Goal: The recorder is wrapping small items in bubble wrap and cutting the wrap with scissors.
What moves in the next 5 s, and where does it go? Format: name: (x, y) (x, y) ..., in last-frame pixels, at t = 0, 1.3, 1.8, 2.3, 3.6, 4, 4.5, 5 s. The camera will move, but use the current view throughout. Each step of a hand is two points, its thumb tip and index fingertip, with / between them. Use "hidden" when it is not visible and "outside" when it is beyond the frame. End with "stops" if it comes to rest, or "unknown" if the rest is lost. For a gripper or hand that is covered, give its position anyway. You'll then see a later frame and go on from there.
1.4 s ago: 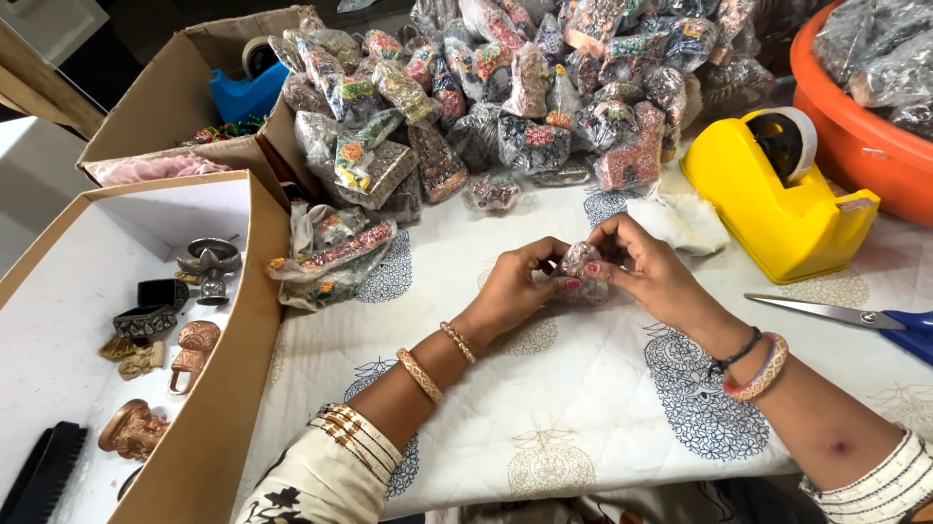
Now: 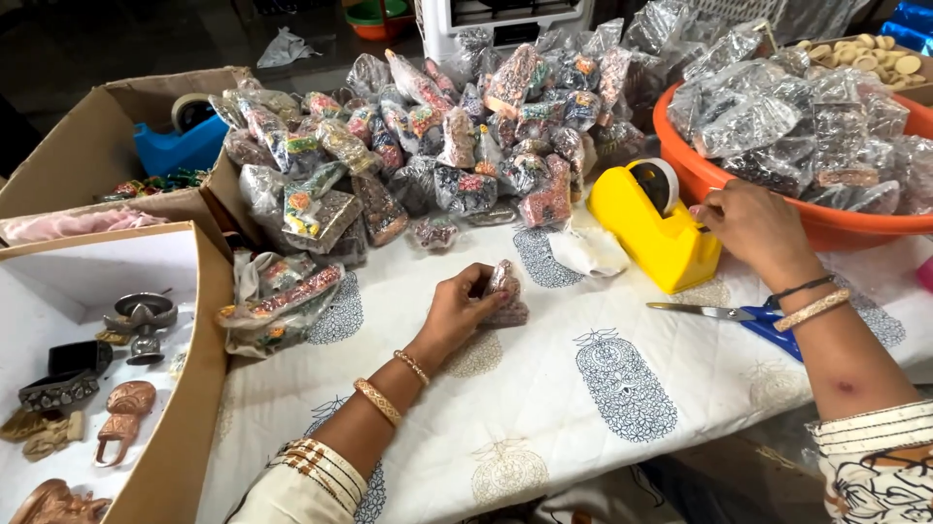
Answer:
small plastic-wrapped pinkish figurine: (504, 294) (501, 296) (503, 295) (503, 295) (487, 313) stops
left hand: (504, 295)/(499, 281) (501, 298)/(499, 282) (502, 297)/(500, 282) (503, 299)/(500, 284) (474, 320)/(492, 302) stops
right hand: (694, 213)/(711, 213) (719, 243)/(718, 239) (717, 243)/(716, 242) (715, 242)/(714, 242) (555, 289)/(555, 296) (498, 292)/(496, 300) stops

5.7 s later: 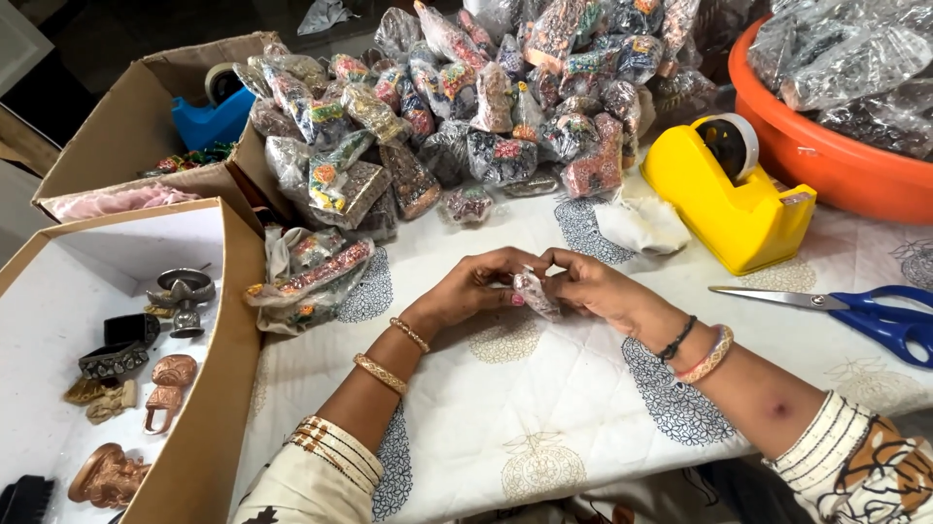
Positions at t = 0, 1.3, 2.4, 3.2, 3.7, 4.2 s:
small plastic-wrapped pinkish figurine: (534, 294) (538, 274) (544, 275) stops
left hand: (518, 300)/(541, 268) (521, 282)/(525, 261) (533, 281)/(533, 248) (539, 279)/(531, 259) stops
right hand: (544, 288)/(534, 277) (560, 266)/(558, 252) (546, 280)/(557, 255) (552, 280)/(550, 259) (549, 279)/(548, 261) (551, 278)/(547, 254)

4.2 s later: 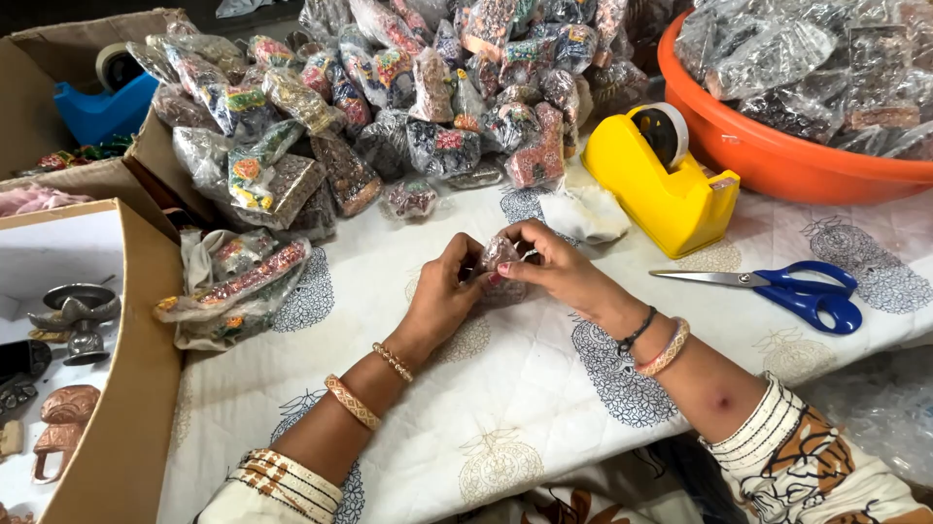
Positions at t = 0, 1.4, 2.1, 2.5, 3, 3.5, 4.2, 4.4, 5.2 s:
small plastic-wrapped pinkish figurine: (501, 269) (497, 272) (494, 271) (492, 273) (489, 271) (525, 312) (532, 323) stops
left hand: (493, 277)/(480, 258) (495, 273)/(486, 242) (496, 282)/(482, 248) (490, 284)/(482, 253) (494, 286)/(487, 258) (512, 326)/(523, 300) (529, 340)/(534, 314) stops
right hand: (502, 270)/(496, 246) (504, 262)/(496, 242) (501, 255)/(498, 239) (496, 262)/(497, 240) (514, 278)/(511, 234) (707, 169)/(715, 160) (715, 170)/(722, 167) (715, 169)/(721, 167) (727, 168)/(730, 163)

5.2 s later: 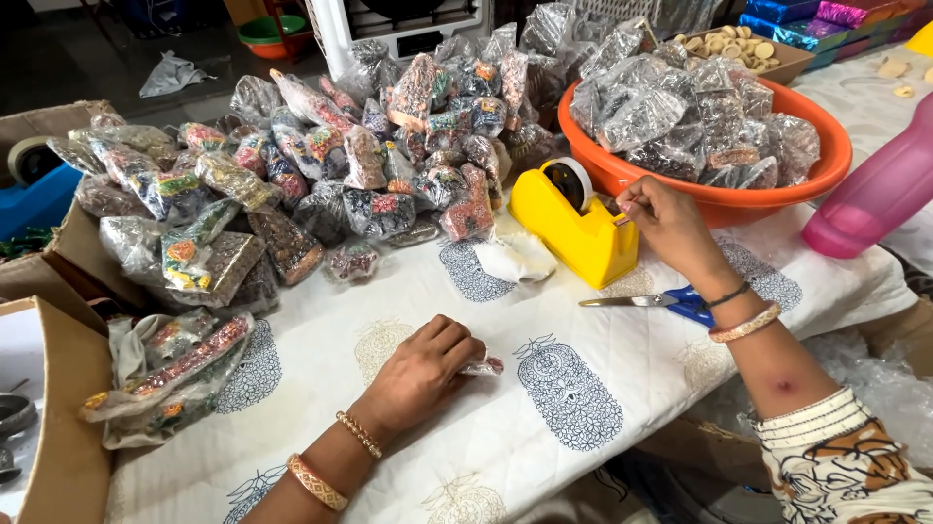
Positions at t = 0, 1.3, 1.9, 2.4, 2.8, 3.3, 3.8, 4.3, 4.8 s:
small plastic-wrapped pinkish figurine: (480, 367) (479, 368) (477, 367) (477, 367) (478, 371) (481, 369) (467, 382) (474, 371) (473, 366)
left hand: (477, 383)/(480, 356) (472, 383)/(476, 358) (472, 383)/(479, 357) (473, 384)/(476, 359) (472, 384)/(479, 359) (474, 384)/(479, 358) (459, 397)/(470, 374) (466, 394)/(468, 378) (462, 389)/(463, 377)
right hand: (625, 206)/(627, 202) (655, 216)/(635, 238) (640, 229)/(635, 234) (642, 231)/(636, 234) (639, 239)/(636, 241) (633, 249)/(629, 255) (541, 314)/(545, 326) (483, 368)/(488, 372) (484, 378)/(490, 375)

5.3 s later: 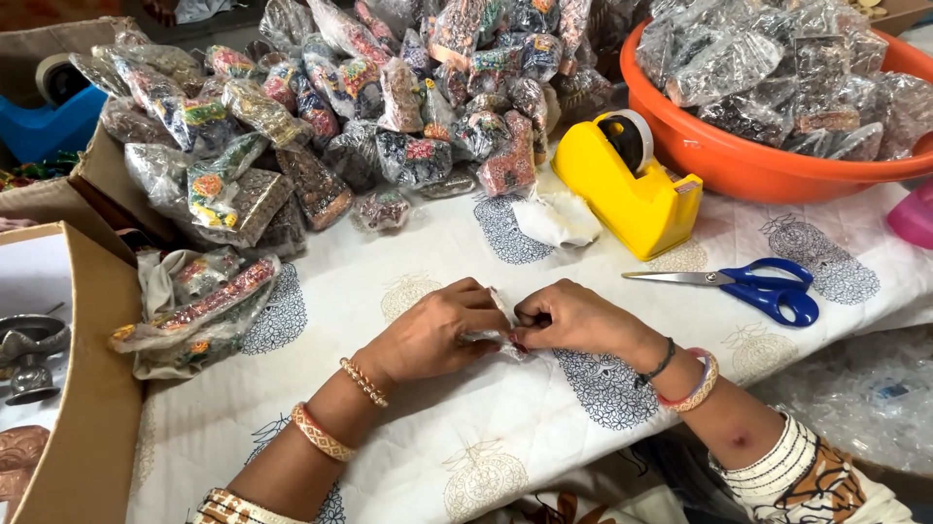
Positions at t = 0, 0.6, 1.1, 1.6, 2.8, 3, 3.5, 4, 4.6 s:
small plastic-wrapped pinkish figurine: (504, 329) (508, 328) (511, 328) (510, 339) (491, 302) (495, 305) (518, 298) (535, 325) (535, 334)
left hand: (494, 355)/(508, 335) (493, 355)/(501, 345) (494, 355)/(502, 344) (493, 365)/(498, 348) (492, 321)/(480, 274) (502, 331)/(495, 277) (494, 324)/(500, 300) (503, 345)/(524, 316) (502, 358)/(529, 328)
right hand: (517, 340)/(544, 331) (519, 336)/(522, 320) (520, 328)/(523, 308) (512, 336)/(524, 321) (517, 315)/(504, 284) (521, 313)/(503, 290) (513, 317)/(512, 274) (660, 192)/(665, 177) (676, 179)/(677, 176)

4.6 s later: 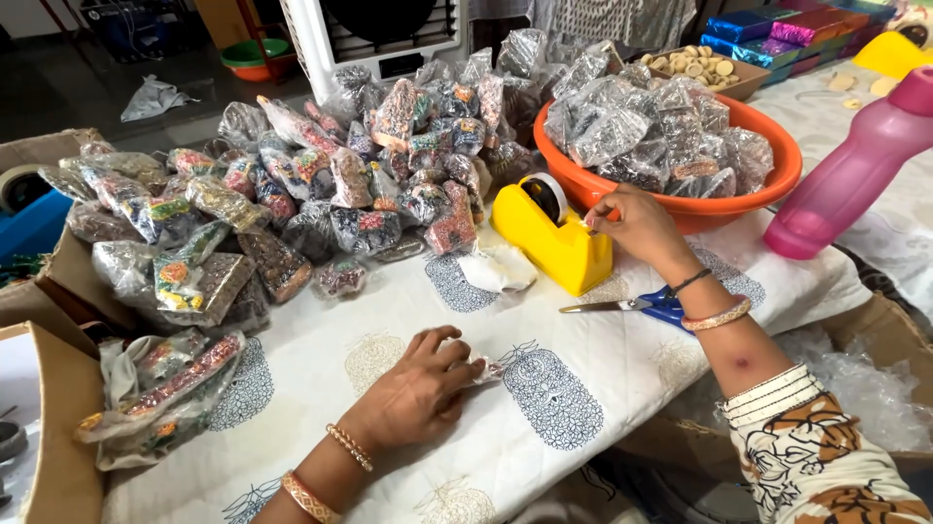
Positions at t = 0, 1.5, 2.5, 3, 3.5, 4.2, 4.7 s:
right hand: (594, 223)/(595, 220) (611, 238)/(610, 239) (555, 311)/(558, 312) (487, 360)/(495, 348) (493, 368)/(498, 349) (494, 370)/(493, 345) (494, 376)/(488, 350)

